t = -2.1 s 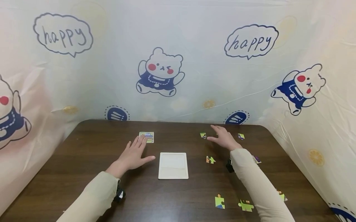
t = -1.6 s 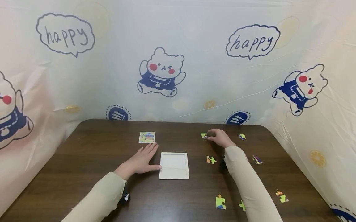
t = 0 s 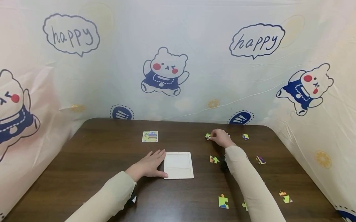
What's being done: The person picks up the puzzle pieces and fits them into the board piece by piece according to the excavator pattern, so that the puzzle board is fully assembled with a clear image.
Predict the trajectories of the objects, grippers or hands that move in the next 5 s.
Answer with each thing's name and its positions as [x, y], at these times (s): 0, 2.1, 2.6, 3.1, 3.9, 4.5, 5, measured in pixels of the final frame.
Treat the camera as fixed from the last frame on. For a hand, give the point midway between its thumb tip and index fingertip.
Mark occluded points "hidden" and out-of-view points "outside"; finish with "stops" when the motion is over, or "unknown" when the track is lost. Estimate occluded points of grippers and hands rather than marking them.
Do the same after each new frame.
green corner puzzle piece with dark excavator arm: [209, 136] [169, 158] stops
right hand: [206, 139] [168, 159] [168, 160] [170, 154] [203, 132] [220, 133] [221, 137]

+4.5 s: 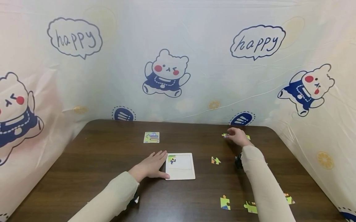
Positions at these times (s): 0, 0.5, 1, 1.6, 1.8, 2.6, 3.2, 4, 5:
green puzzle piece with blue cab window: [226, 136] [226, 137] [227, 139] [226, 139] [220, 135] [191, 145] [180, 156] stops
right hand: [222, 134] [222, 138] [224, 141] [223, 139] [218, 137] [189, 146] [177, 157] [175, 159] [174, 160]

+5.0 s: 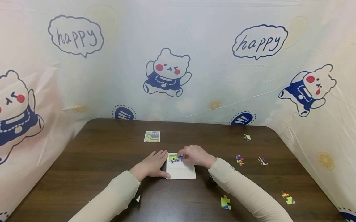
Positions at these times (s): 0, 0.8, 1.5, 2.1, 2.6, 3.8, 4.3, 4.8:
green and blue corner puzzle piece: [248, 137] [248, 137] [248, 137] [248, 137] [245, 138] [240, 142] [238, 141] [212, 140]
right hand: [175, 159] [173, 161] [203, 138] [238, 140] [239, 143] [237, 144] [235, 142] [209, 141]

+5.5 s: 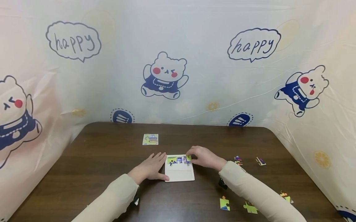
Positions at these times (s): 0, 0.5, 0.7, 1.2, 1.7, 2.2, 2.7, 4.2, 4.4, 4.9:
green and orange edge puzzle piece: [215, 162] [215, 162] [215, 162] [215, 162] [215, 162] [214, 161] [214, 162] [176, 168] [174, 168] [172, 167]
right hand: [183, 160] [181, 161] [181, 162] [183, 160] [200, 157] [209, 162] [212, 164] [173, 168] [171, 169] [169, 168]

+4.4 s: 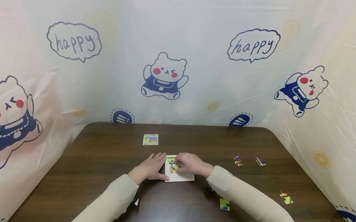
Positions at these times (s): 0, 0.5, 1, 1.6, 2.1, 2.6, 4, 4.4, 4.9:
purple, red and orange puzzle piece: [238, 161] [238, 161] [238, 161] [238, 161] [238, 161] hidden [238, 162] [230, 157] [210, 155]
right hand: [171, 169] [169, 168] [168, 169] [170, 167] [189, 159] [212, 156] [236, 164] [228, 159] [208, 158]

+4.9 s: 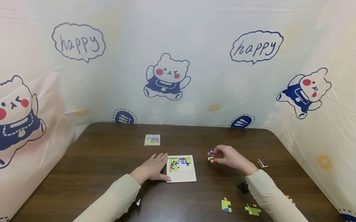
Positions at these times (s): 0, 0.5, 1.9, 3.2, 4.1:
purple, red and orange puzzle piece: [212, 156] [191, 164] [181, 167] stops
right hand: [209, 159] [188, 165] [177, 169] [179, 166] [226, 154]

